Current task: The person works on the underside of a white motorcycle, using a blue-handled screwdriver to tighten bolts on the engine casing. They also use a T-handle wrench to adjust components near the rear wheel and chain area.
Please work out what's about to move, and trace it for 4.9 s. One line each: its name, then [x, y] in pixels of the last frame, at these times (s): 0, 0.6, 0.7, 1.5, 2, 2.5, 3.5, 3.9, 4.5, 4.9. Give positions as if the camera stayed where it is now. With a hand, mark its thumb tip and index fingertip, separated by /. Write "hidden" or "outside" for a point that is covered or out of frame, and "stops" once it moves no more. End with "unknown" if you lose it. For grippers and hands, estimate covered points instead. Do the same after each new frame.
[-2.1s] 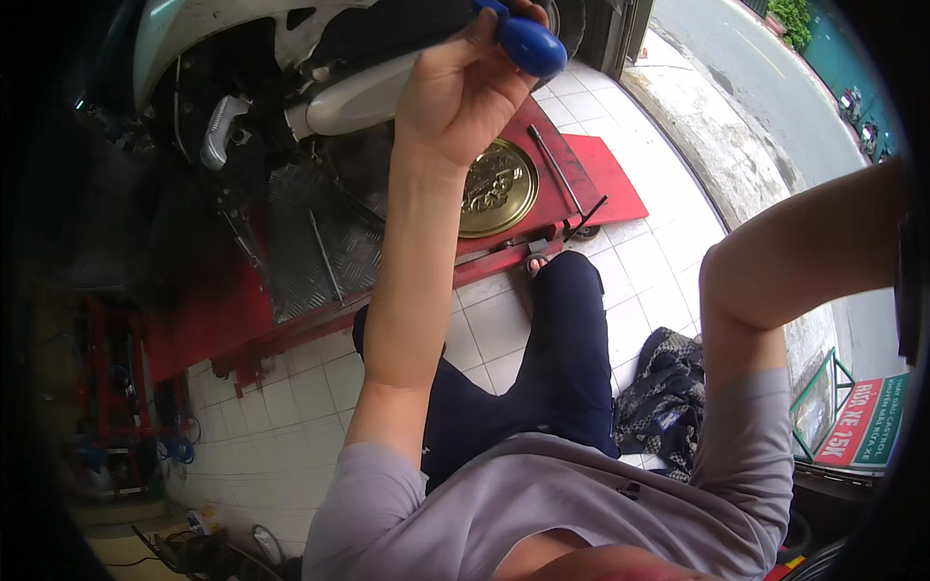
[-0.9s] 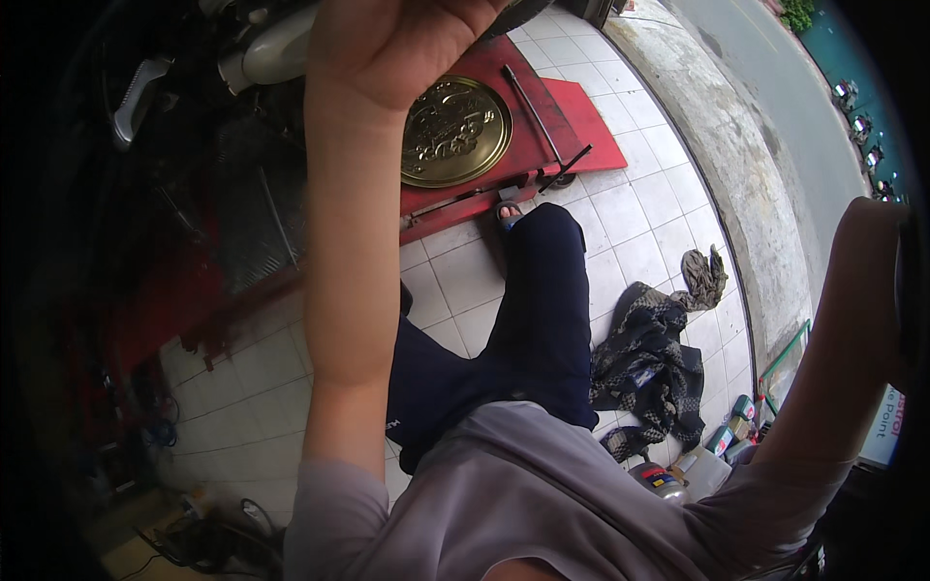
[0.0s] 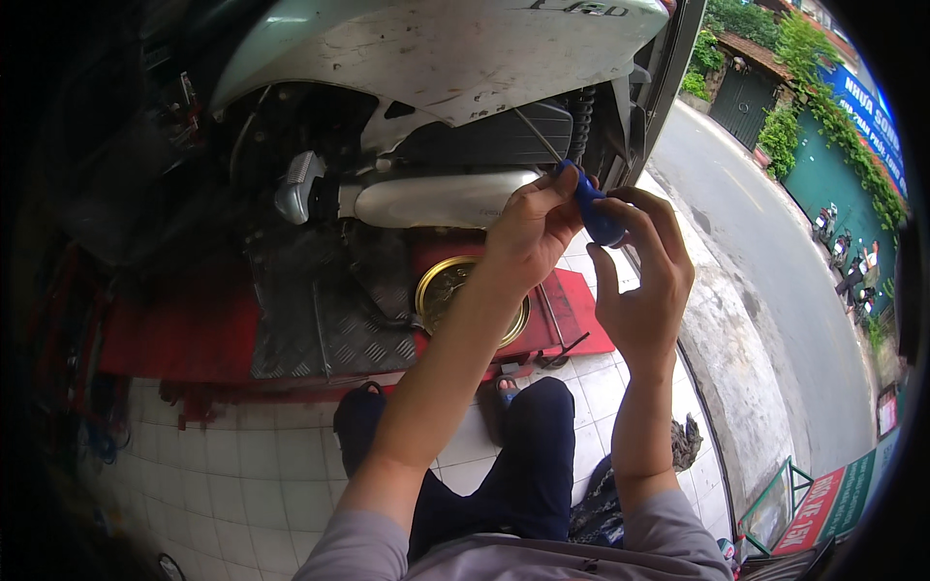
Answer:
long blue-handled screwdriver: [571, 174] [574, 172] [576, 174] [591, 169] [586, 168] [586, 164] [589, 185] [591, 274] [572, 282] [558, 281]
left hand: [565, 171]/[577, 173] [555, 167]/[579, 169] [554, 166]/[577, 166] [583, 172]/[600, 167] [570, 167]/[597, 171] [576, 174]/[598, 163] [450, 275]/[451, 275] [464, 289]/[464, 283] [493, 279]/[493, 272] [476, 279]/[478, 270]
right hand: [597, 239]/[618, 204] [585, 249]/[618, 207] [590, 249]/[624, 208] [628, 227]/[643, 216] [617, 227]/[634, 203] [622, 225]/[636, 196] [609, 199]/[630, 191] [650, 249]/[648, 253] [631, 268]/[625, 275] [617, 264]/[612, 269]

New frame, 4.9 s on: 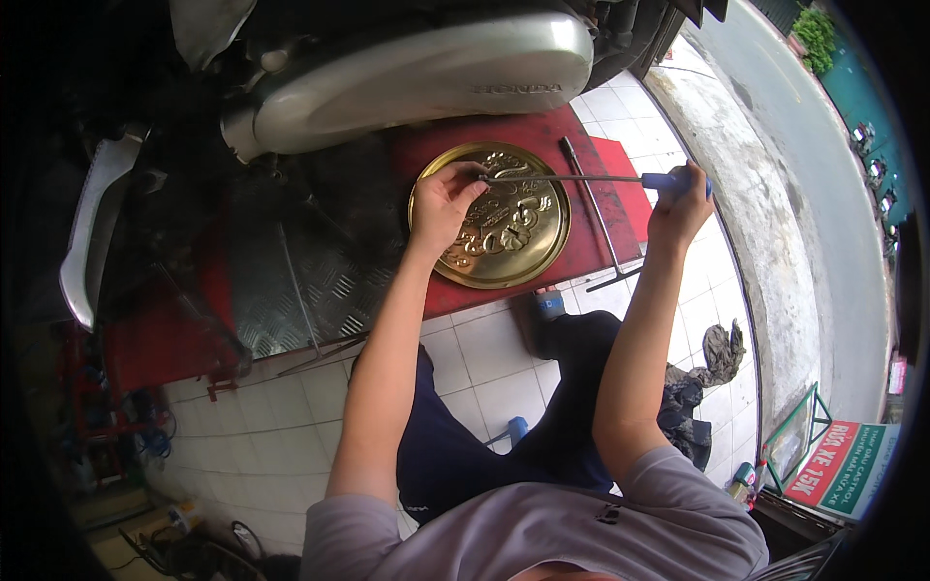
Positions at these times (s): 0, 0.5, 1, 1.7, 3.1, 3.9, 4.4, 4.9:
long blue-handled screwdriver: [604, 179] [573, 172] [559, 170] [556, 123] [468, 235] [454, 286] [553, 303] [521, 308]
small dark screw: [482, 177] [447, 177] [435, 184] [278, 82] [299, 59] [218, 66] [254, 78] [201, 71]
left hand: [484, 184]/[484, 170] [454, 185]/[453, 173] [431, 191]/[431, 180] [281, 111]/[290, 91] [351, 119]/[320, 65] [367, 137]/[279, 57] [284, 107]/[322, 75] [249, 85]/[275, 61]
right hand: [691, 164]/[683, 170] [664, 152]/[655, 157] [663, 147]/[640, 152] [711, 212]/[689, 175] [610, 465]/[616, 458] [566, 495]/[558, 474] [637, 512]/[637, 478] [629, 504]/[630, 501]

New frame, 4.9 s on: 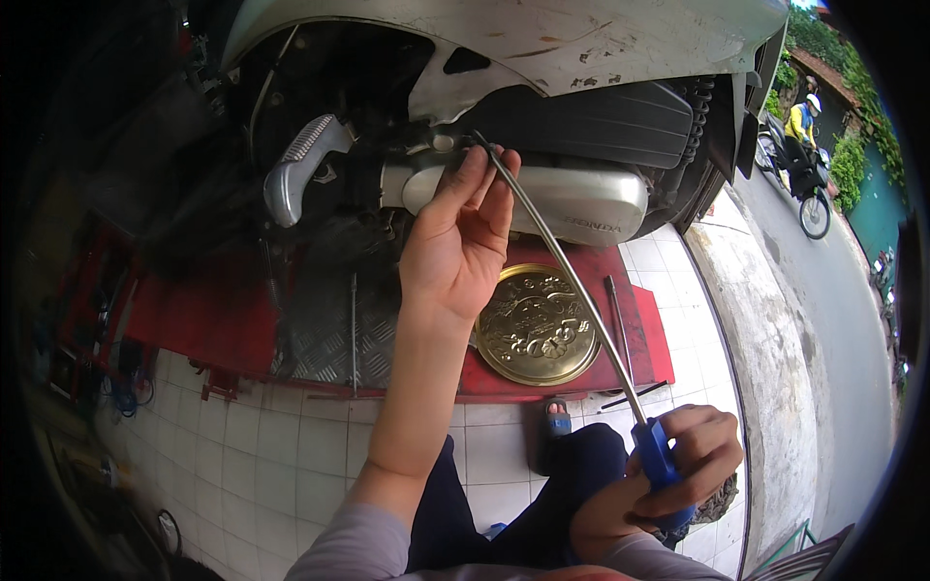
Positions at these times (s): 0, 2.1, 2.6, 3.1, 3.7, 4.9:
long blue-handled screwdriver: [599, 322] [542, 187] [545, 176] [520, 142] [498, 163] [433, 163]
left hand: [465, 156]/[483, 150] [547, 181]/[489, 94] [553, 182]/[511, 121] [527, 166]/[587, 173] [482, 131]/[535, 145] [459, 320]/[393, 292]
right hand: [638, 519]/[641, 509] [547, 362]/[592, 305] [560, 332]/[608, 277] [640, 313]/[586, 194] [486, 255]/[592, 240] [440, 160]/[407, 197]

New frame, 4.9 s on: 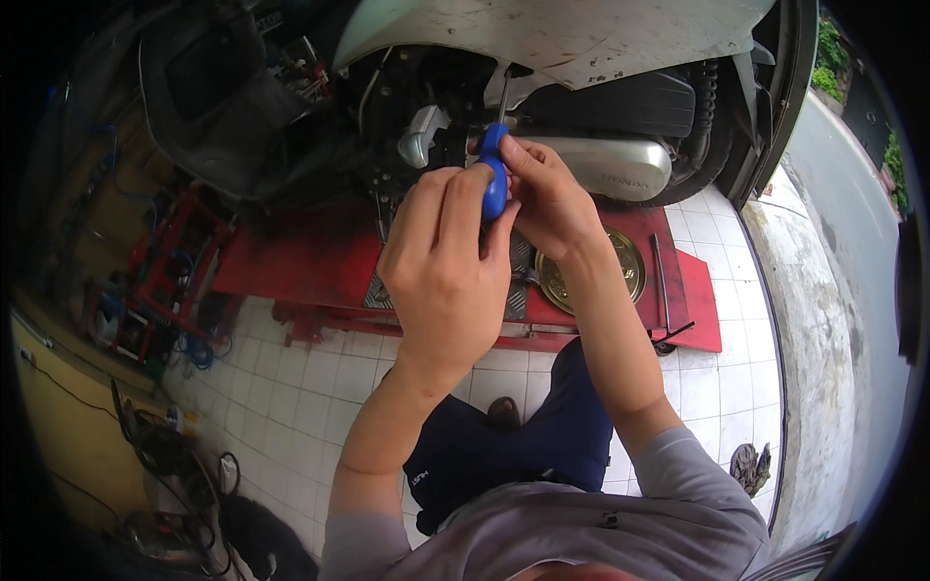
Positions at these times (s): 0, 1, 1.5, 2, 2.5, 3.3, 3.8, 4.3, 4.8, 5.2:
long blue-handled screwdriver: [497, 134] [499, 133] [495, 136] [500, 126] [514, 128] [494, 132] [544, 140] [546, 222] [522, 242] [537, 197]
left hand: [510, 199]/[483, 177] [515, 214]/[489, 180] [513, 213]/[481, 180] [514, 201]/[500, 168] [533, 215]/[532, 176] [508, 200]/[470, 179] [588, 278]/[530, 239] [538, 325]/[535, 320] [511, 302]/[511, 300] [548, 243]/[539, 261]
right hand: [501, 132]/[484, 152] [526, 129]/[505, 157] [513, 128]/[490, 147] [520, 121]/[514, 157] [526, 115]/[506, 137] [518, 130]/[492, 146] [566, 135]/[532, 161] [540, 237]/[535, 232] [509, 242]/[520, 258] [530, 201]/[529, 224]

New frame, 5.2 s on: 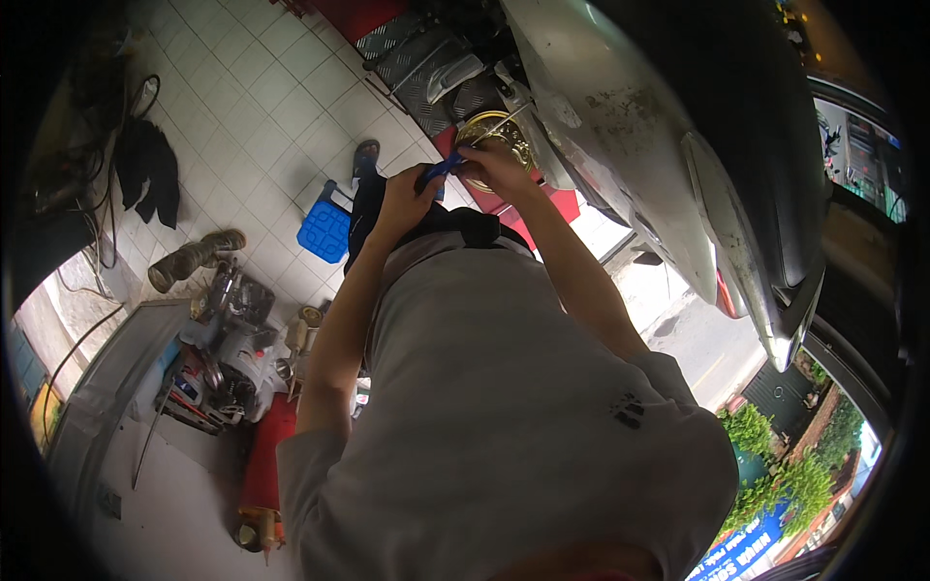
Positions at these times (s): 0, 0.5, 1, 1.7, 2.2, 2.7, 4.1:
long blue-handled screwdriver: [468, 150] [489, 147] [489, 150] [493, 175] [493, 168] stops
left hand: [442, 179]/[436, 174] [462, 188]/[447, 166] [460, 200]/[455, 175] [455, 197]/[449, 181] [453, 201]/[450, 184] [452, 207]/[449, 192] [452, 210]/[447, 193]
right hand: [462, 149]/[455, 150] [502, 136]/[492, 141] [492, 142]/[489, 152] [500, 181]/[503, 180] [491, 172]/[489, 170] [485, 175]/[483, 172] [483, 173]/[480, 168]

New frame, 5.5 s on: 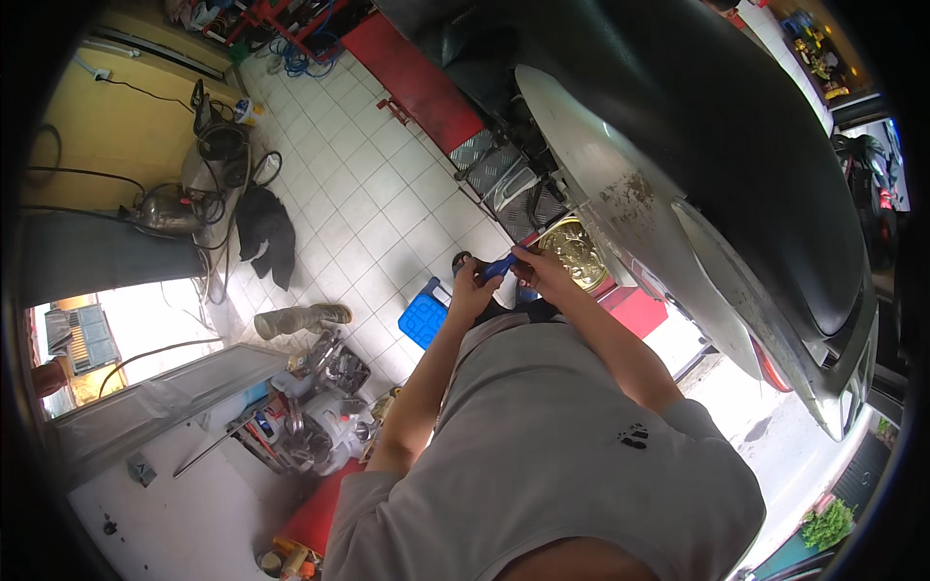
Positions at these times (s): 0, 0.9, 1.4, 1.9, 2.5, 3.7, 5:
long blue-handled screwdriver: [519, 256] [524, 249] [528, 250] [529, 249] [524, 241] [530, 237] [455, 324]
left hand: [498, 274]/[490, 266] [496, 273]/[499, 275] [506, 274]/[496, 266] [506, 278]/[496, 267] [480, 256]/[489, 267] [500, 266]/[495, 259] [453, 351]/[445, 364]
right hand: [518, 249]/[514, 254] [522, 249]/[517, 247] [524, 246]/[522, 246] [524, 245]/[524, 245] [514, 241]/[515, 246] [524, 232]/[518, 231] [575, 266]/[584, 266]

